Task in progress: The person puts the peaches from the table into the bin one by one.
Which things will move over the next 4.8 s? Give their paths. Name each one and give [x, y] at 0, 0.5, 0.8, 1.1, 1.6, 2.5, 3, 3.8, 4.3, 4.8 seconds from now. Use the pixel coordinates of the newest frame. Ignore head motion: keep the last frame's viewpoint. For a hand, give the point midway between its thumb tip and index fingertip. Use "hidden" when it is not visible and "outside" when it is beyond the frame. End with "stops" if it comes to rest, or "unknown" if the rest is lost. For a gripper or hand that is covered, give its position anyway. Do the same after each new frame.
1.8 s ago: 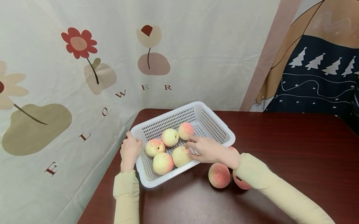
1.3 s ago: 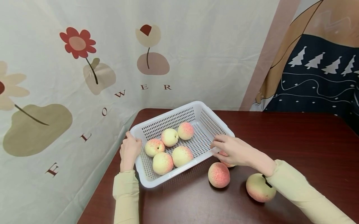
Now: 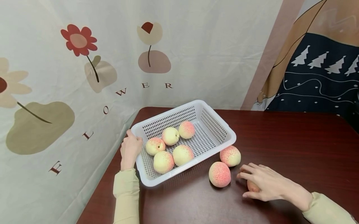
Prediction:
pink and yellow peach: [257, 185] [259, 186] [254, 184] [250, 177] [241, 162] [214, 141] [204, 140] [197, 144] stops
right hand: [236, 188] [246, 193] [243, 189] [239, 183] [229, 166] [201, 143] [192, 140] [186, 143] stops

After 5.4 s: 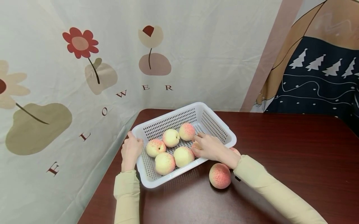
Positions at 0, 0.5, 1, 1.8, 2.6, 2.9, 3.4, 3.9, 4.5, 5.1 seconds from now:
pink and yellow peach: [220, 176] [220, 176] [220, 176] [219, 176] [217, 177] [217, 175] [220, 168] [220, 140] [214, 136] [214, 140]
right hand: [189, 146] [199, 149] [209, 157] [206, 174] [205, 181] [205, 178] [206, 169] [207, 141] [203, 137] [203, 141]

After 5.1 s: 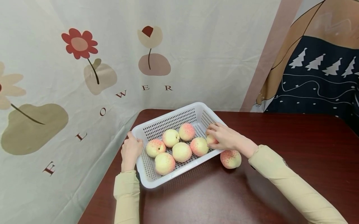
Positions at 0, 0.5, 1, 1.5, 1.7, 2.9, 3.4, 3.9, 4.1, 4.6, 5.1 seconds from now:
pink and yellow peach: [231, 158] [231, 158] [231, 158] [231, 158] [231, 158] [231, 158] [231, 158] [229, 159] [228, 160] [223, 165] [222, 167]
right hand: [203, 141] [203, 144] [201, 146] [200, 146] [199, 145] [219, 138] [224, 143] [223, 147] [219, 148] [211, 164] [211, 165]

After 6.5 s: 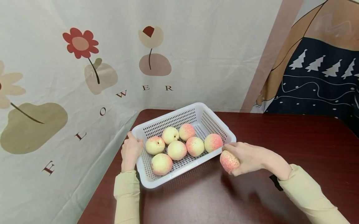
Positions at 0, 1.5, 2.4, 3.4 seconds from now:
pink and yellow peach: [230, 161] [205, 125] [201, 128] [201, 130]
right hand: [223, 164] [197, 125] [193, 127] [195, 128]

